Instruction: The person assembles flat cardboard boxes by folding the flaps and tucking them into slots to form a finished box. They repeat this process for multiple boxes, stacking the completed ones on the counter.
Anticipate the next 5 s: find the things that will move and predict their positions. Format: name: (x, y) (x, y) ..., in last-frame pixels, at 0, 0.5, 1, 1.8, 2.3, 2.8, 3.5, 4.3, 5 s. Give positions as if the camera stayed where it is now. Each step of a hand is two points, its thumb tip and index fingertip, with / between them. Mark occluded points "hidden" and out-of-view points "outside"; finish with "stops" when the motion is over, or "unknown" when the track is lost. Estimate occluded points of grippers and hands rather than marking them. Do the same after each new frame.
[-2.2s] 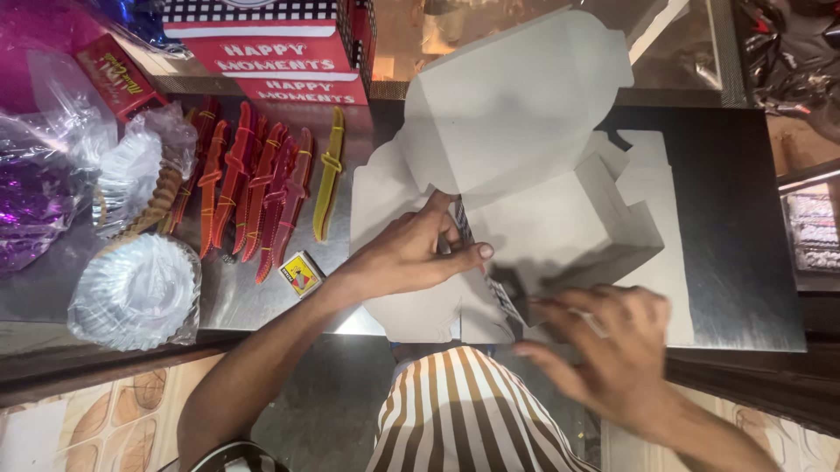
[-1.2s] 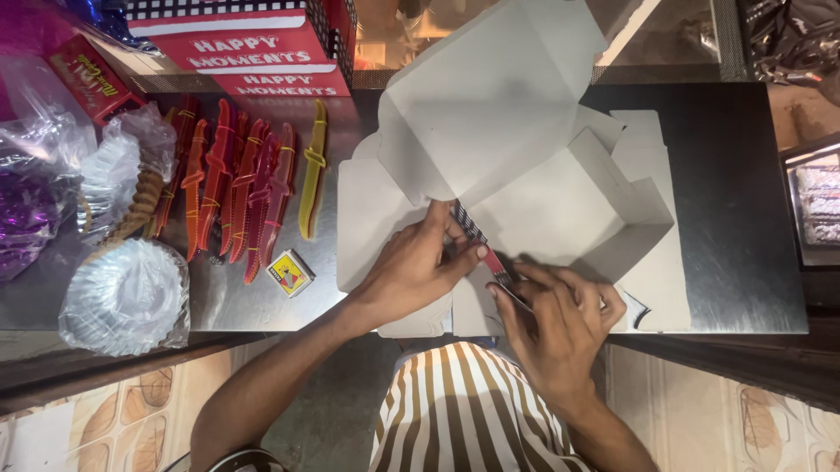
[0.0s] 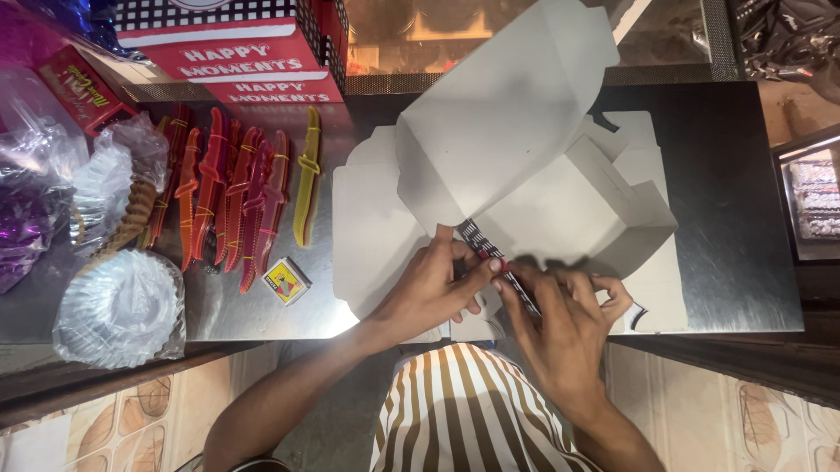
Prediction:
red checkered Happy Moments cardboard box: (532, 190) (537, 190) (537, 189) (536, 189) (540, 192) (525, 196) (530, 196) (549, 199) (557, 225)
left hand: (492, 265)/(464, 233) (494, 261)/(468, 203) (491, 266)/(471, 218) (496, 262)/(465, 214) (491, 270)/(484, 249) (473, 257)/(456, 199) (466, 256)/(455, 200) (431, 182)/(427, 163) (454, 275)/(453, 245)
right hand: (502, 290)/(517, 266) (519, 297)/(543, 295) (519, 296)/(539, 297) (520, 296)/(544, 303) (491, 307)/(534, 280) (617, 162)/(637, 147) (617, 189)/(631, 209) (610, 198)/(632, 226) (674, 206)/(649, 237)

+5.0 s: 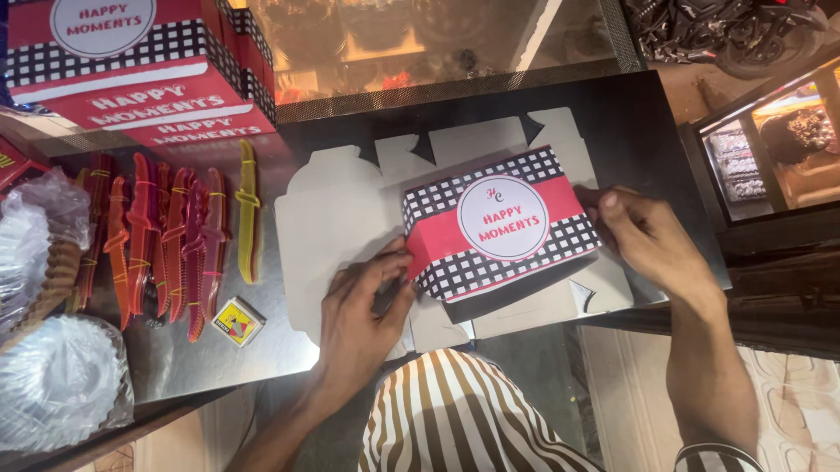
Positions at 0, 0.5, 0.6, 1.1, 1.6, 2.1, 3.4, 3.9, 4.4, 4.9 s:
left hand: (409, 289)/(403, 259) (417, 287)/(415, 245) (422, 285)/(415, 242) (419, 315)/(424, 240) (453, 333)/(440, 252) (446, 315)/(436, 252) (457, 307)/(438, 251) (456, 307)/(436, 251) (463, 314)/(437, 250) (466, 315)/(436, 250)
right hand: (602, 192)/(587, 224) (598, 210)/(583, 231) (598, 209)/(582, 234) (619, 236)/(587, 189) (581, 285)/(567, 217) (572, 279)/(561, 220) (593, 282)/(570, 230) (585, 292)/(570, 231) (574, 288)/(570, 222) (576, 299)/(566, 227)

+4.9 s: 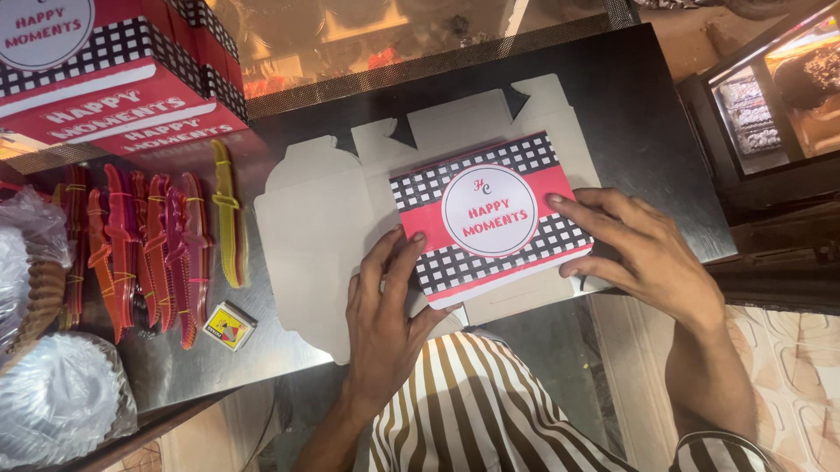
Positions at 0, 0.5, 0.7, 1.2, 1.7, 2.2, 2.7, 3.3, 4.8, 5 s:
red checkered Happy Moments cardboard box: (490, 216) (489, 216) (488, 215) (487, 215) (489, 215) (487, 217) (488, 216) (486, 211) (18, 55) (35, 65)
left hand: (454, 305)/(417, 241) (457, 302)/(415, 240) (458, 299)/(414, 237) (459, 295)/(412, 235) (458, 301)/(417, 239) (457, 297)/(416, 239) (447, 303)/(417, 242) (448, 291)/(411, 237) outside outside
right hand: (569, 279)/(554, 205) (559, 271)/(554, 198) (561, 274)/(552, 201) (560, 269)/(554, 201) (555, 271)/(555, 203) (558, 280)/(552, 202) (558, 294)/(552, 205) (550, 267)/(548, 204) (65, 14)/(80, 2) (57, 24)/(67, 6)

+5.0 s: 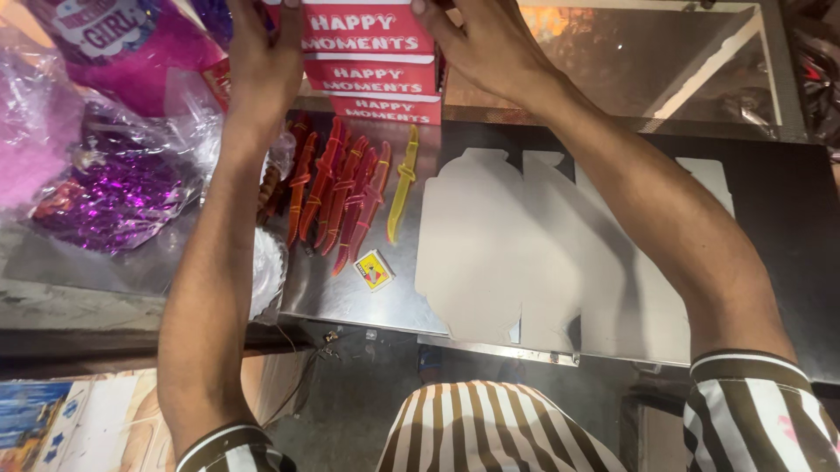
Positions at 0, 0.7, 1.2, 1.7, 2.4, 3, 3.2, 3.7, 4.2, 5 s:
Happy Moments cardboard box blank: (562, 252) (574, 239) (592, 235) (594, 236) (591, 238) (586, 232) (559, 242) (552, 238) (544, 237) (552, 234)
left hand: outside (457, 295)/(426, 248) (471, 281)/(444, 243) (468, 281)/(464, 257) (466, 281)/(447, 251) (641, 279)/(636, 241) (661, 251)/(647, 210) (639, 252)/(638, 211) (607, 249)/(610, 201) (606, 241)/(603, 199)
right hand: (414, 6)/outside (694, 272)/(744, 247) (706, 282)/(757, 249) (729, 264)/(750, 262) (737, 254)/(771, 251) (731, 250)/(756, 238) (720, 244)/(722, 237) (670, 224)/(663, 195) (638, 232)/(649, 191) (647, 235)/(655, 204)

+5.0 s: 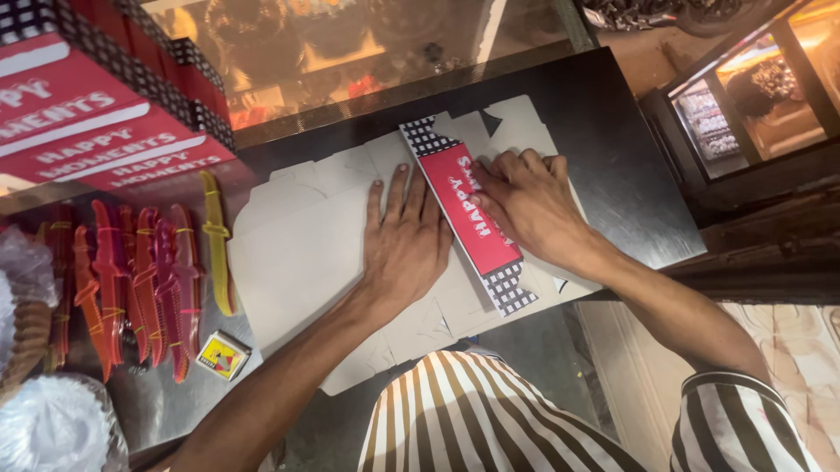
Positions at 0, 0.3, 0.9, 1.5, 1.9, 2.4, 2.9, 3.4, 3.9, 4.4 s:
Happy Moments cardboard box blank: (387, 243) (384, 242) (380, 243) (382, 244) (377, 238) (425, 217) (424, 252) (379, 259) (383, 263) (375, 261)
left hand: (447, 223)/(429, 180) (447, 223)/(429, 181) (446, 223)/(427, 181) (445, 223)/(427, 181) (466, 226)/(458, 195) (441, 241)/(423, 201) (428, 262)/(434, 241) (404, 302)/(372, 258) (404, 304)/(383, 267) (414, 296)/(392, 262)
right hand: (478, 203)/(476, 168) (492, 226)/(489, 191) (503, 298)/(514, 235) (517, 306)/(522, 254) (519, 258)/(519, 240) (537, 232)/(517, 208) (476, 262)/(454, 234) (433, 282)/(412, 254) (445, 298)/(424, 261) (443, 304)/(415, 271)

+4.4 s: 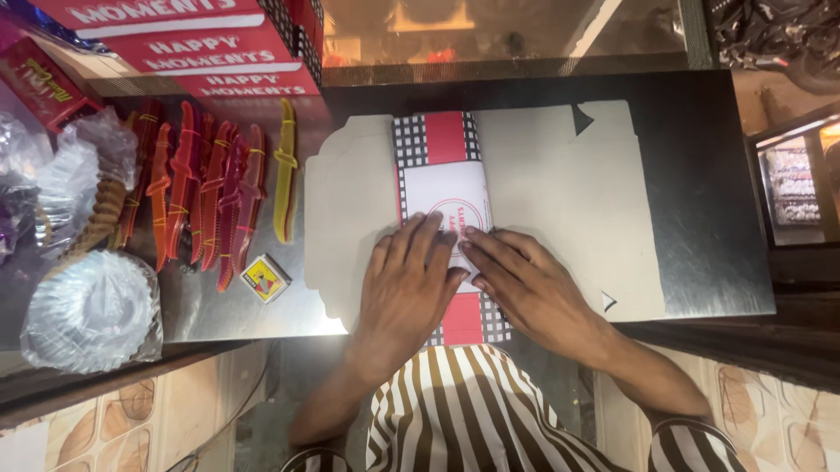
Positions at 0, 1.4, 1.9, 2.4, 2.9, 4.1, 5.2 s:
Happy Moments cardboard box blank: (433, 229) (429, 241) (426, 246) (429, 243) (426, 242) (428, 246) (554, 207)
left hand: (462, 274)/(450, 234) (478, 271)/(463, 188) (486, 283)/(468, 184) (487, 285)/(467, 183) (486, 284)/(464, 179) (462, 244)/(490, 228) (456, 170)/(466, 169)
right hand: (487, 290)/(469, 250) (506, 194)/(482, 163) (483, 217)/(481, 167) (483, 218)/(485, 171) (497, 256)/(494, 219) (514, 329)/(503, 292) (607, 273)/(599, 248)

